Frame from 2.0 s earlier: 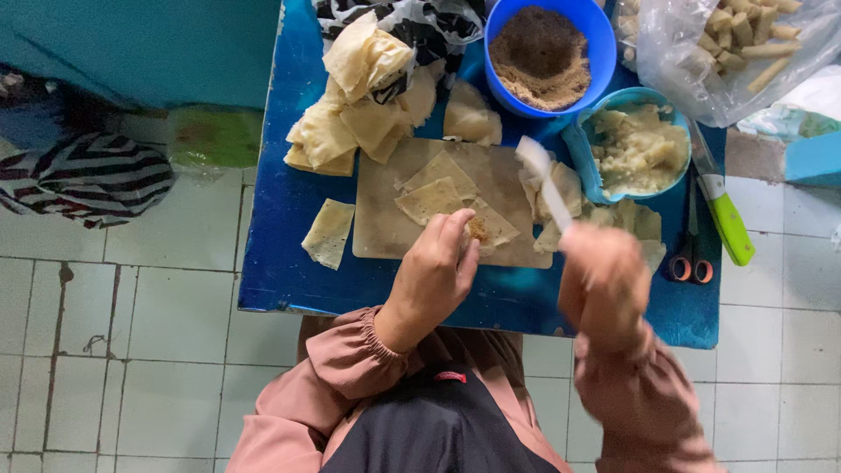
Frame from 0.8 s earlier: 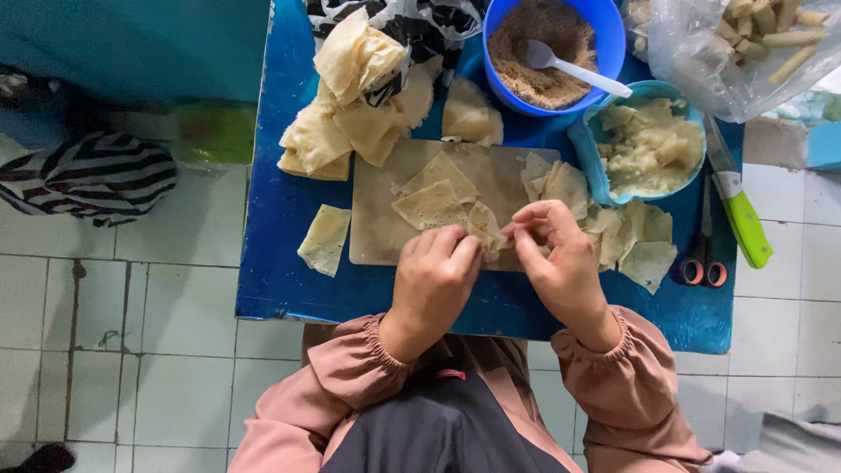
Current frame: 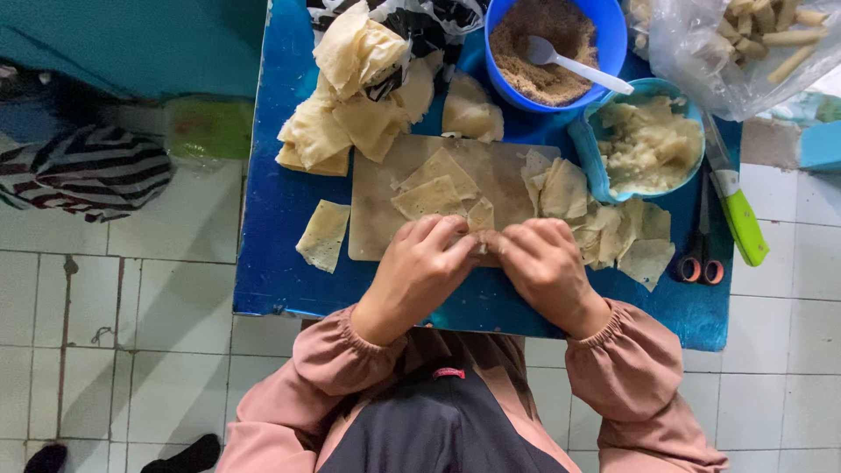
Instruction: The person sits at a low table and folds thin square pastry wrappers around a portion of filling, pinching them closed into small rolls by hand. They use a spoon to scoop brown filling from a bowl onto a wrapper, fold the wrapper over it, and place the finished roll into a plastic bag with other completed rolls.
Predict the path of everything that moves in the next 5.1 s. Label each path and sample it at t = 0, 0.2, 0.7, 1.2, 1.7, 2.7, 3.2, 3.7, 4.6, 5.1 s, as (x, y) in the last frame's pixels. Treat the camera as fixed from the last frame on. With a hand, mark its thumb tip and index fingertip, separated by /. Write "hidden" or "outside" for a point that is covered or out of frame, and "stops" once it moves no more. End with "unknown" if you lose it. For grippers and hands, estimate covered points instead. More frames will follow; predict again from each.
thin pastry wrapper: (428, 200) (428, 200) (428, 200) (428, 200) (428, 200) (428, 200) (428, 200) (446, 214) (478, 216) (492, 215)
left hand: (470, 260)/(472, 241) (464, 262)/(474, 242) (486, 236)/(477, 230) (470, 258)/(472, 250) (471, 254)/(473, 241) (470, 258)/(479, 234) (462, 243)/(483, 202) (425, 218)/(414, 175) (420, 196)/(416, 188) (472, 223)/(463, 213)
right hand: (501, 256)/(493, 239) (497, 247)/(501, 241) (501, 246)/(505, 236) (495, 259)/(494, 245) (496, 249)/(499, 239) (498, 246)/(503, 232) (500, 249)/(495, 221) (589, 180)/(602, 171) (511, 257)/(498, 229) (602, 53)/(616, 42)

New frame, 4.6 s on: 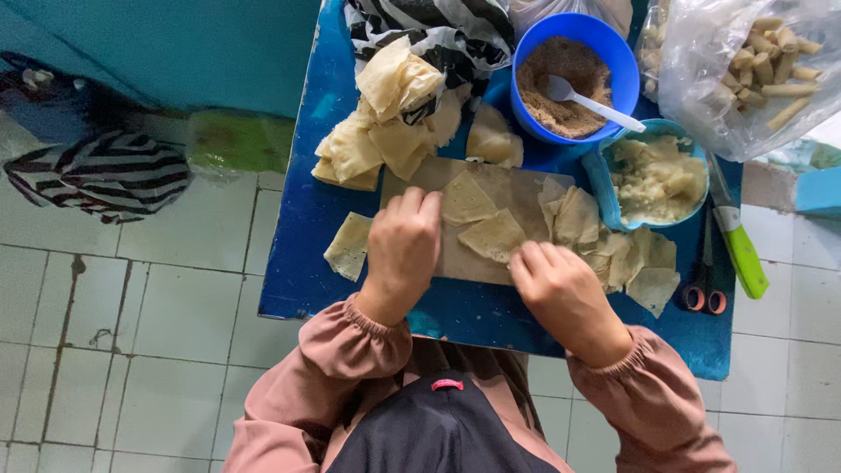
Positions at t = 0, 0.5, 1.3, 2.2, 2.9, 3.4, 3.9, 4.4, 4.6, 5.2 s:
white plastic spoon: (589, 102) (585, 103) (602, 100) (512, 270) (593, 93) stops
left hand: (438, 215)/(436, 206) (487, 243)/(479, 233) (467, 249)/(471, 223) (471, 253)/(470, 220) (479, 263)/(479, 253) (480, 263)/(477, 253) (482, 261)/(478, 255) (476, 265)/(475, 262) (473, 260)/(475, 253) (468, 261)/(485, 242)
right hand: (523, 277)/(511, 250) (614, 93)/(626, 85) (665, 100)/(650, 100) (542, 312)/(538, 305) (581, 170)/(584, 176) (512, 265)/(522, 249) (493, 252)/(516, 225) (501, 285)/(493, 261) (495, 293)/(486, 263) (496, 271)/(497, 254)

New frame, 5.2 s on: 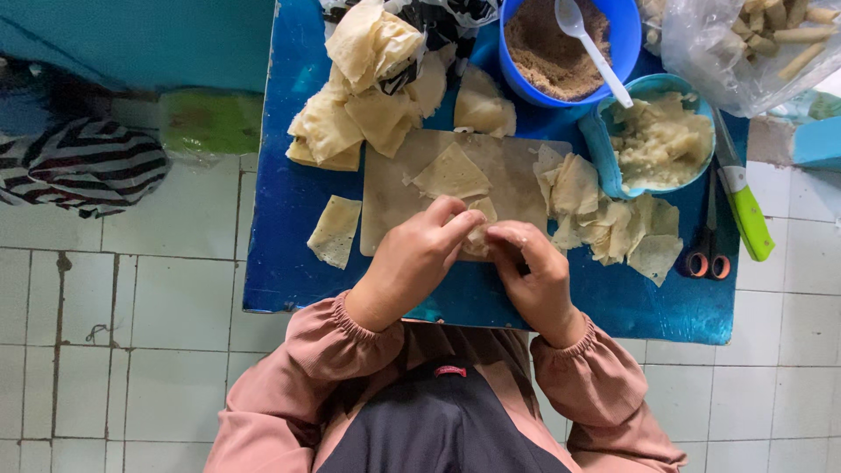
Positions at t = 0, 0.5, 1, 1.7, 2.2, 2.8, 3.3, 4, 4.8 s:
thin pastry wrapper: (480, 226) (481, 223) (483, 233) (482, 230) (480, 231) (476, 247) (465, 238) hidden hidden
small folded stack of wrappers: (334, 231) (334, 231) (334, 231) (334, 231) (334, 231) (334, 231) (334, 231) (347, 210) (452, 248)
left hand: (463, 239)/(480, 219) (460, 257)/(464, 241) (458, 268)/(468, 249) (459, 260)/(472, 243) (468, 252)/(476, 237) (473, 248)/(478, 223) (448, 226)/(442, 220) (348, 227)/(335, 225) (456, 253)/(454, 235)
right hand: (492, 248)/(493, 230) (479, 262)/(480, 241) (490, 254)/(494, 245) (488, 243)/(496, 238) (484, 249)/(487, 237) (486, 250)/(488, 234) (481, 245)/(482, 215) (572, 188)/(584, 180) (477, 252)/(475, 242)

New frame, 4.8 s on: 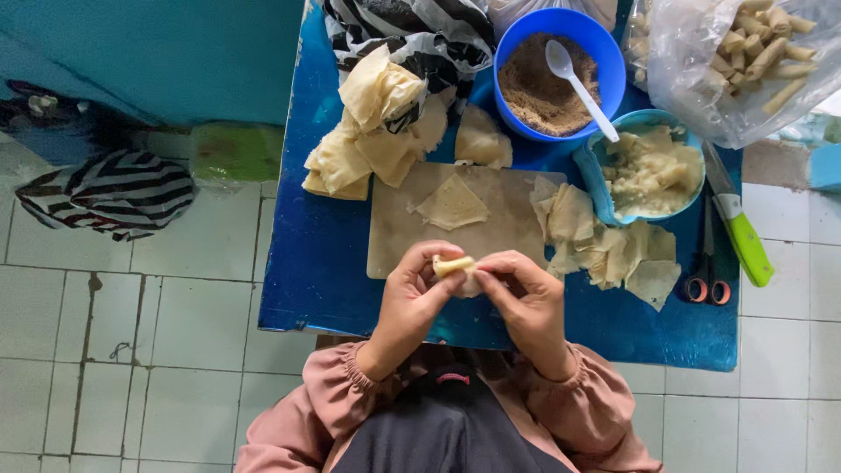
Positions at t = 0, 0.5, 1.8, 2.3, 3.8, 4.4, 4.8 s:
white plastic spoon: (580, 88) (580, 88) (570, 83) (534, 180) (579, 94) stops
thin pastry wrapper: (452, 204) (452, 204) (469, 208) (452, 223) stops
small folded stack of wrappers: (455, 271) (465, 281) (353, 229) stops
left hand: (459, 276)/(457, 259) (459, 291)/(459, 274) (460, 206)/(454, 179) (433, 229)/(427, 194) (451, 238)/(442, 226) stops
right hand: (479, 275)/(477, 266) (492, 280)/(489, 259) (610, 66)/(593, 75) (595, 172)/(575, 173) (475, 222)/(485, 221) (474, 224)/(485, 219) (480, 217)/(483, 204)

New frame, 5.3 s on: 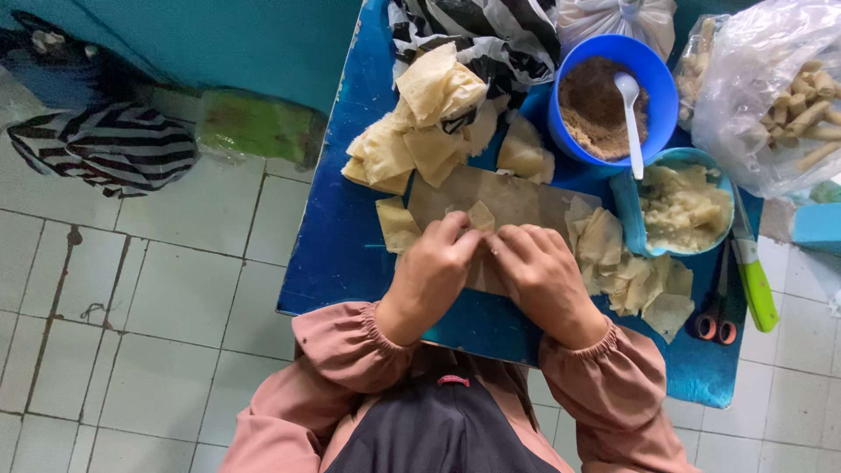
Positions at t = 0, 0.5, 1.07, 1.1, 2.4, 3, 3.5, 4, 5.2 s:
thin pastry wrapper: (481, 221) (481, 219) (474, 214) (474, 214) (472, 227) outside hidden hidden hidden
loose bunch of pastry wrappers: (599, 238) (599, 238) (599, 238) (599, 238) (599, 238) (599, 238) (585, 235) (548, 253) (547, 262)
left hand: (470, 245)/(477, 235) (472, 231)/(468, 221) (470, 224)/(459, 220) (471, 223)/(459, 218) (448, 235)/(466, 190) (437, 230)/(434, 189) (476, 258)/(489, 231) (528, 256)/(543, 237) (505, 271)/(503, 226)
right hand: (499, 262)/(492, 236) (486, 234)/(491, 229) (483, 229)/(491, 218) (483, 227)/(492, 216) (482, 249)/(486, 215) outside (573, 242)/(587, 232) (552, 267)/(552, 260) (569, 275)/(564, 263)

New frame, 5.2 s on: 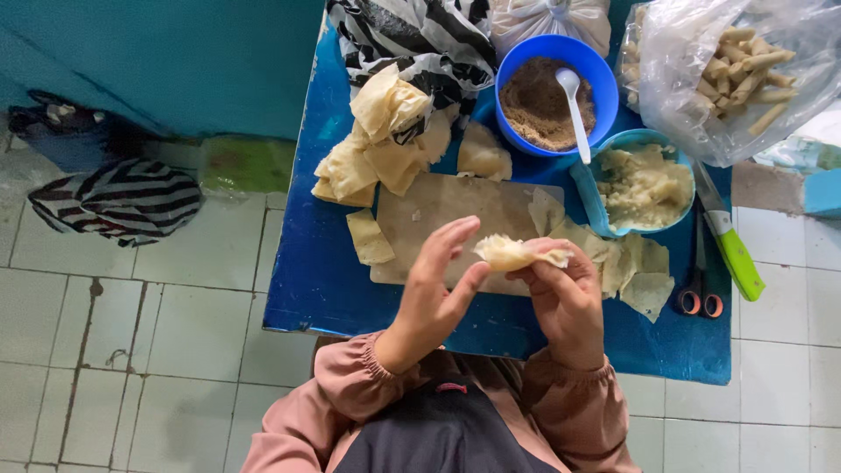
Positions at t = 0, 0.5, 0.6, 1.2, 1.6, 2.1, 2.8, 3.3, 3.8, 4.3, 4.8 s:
loose bunch of pastry wrappers: (520, 254) (581, 261) (573, 232) stops
thin pastry wrapper: hidden hidden hidden (517, 241) (490, 272) (486, 283) (446, 199) (458, 196) stops
thin pastry wrapper: hidden (465, 241) (470, 241) (436, 247) (446, 286) (440, 297) (430, 222) (444, 228) (455, 238) (470, 240) (462, 224)
left hand: (477, 267)/(469, 224) (450, 252)/(446, 225) (452, 254)/(450, 220) (427, 240)/(421, 202) (472, 284)/(470, 259) (469, 295)/(463, 288) (439, 218)/(437, 196) (429, 230)/(450, 203) (419, 229)/(432, 215) (455, 248)/(460, 245) (454, 235)/(442, 234)
right hand: (544, 264)/(537, 253) (584, 265)/(581, 253) (589, 252)/(583, 242) (534, 242)/(534, 242) (496, 282)/(498, 250) (492, 298)/(515, 251) (462, 197)/(458, 156) (452, 239)/(455, 218) (480, 244)/(484, 231) (495, 257)/(483, 243) (477, 225)/(485, 202)

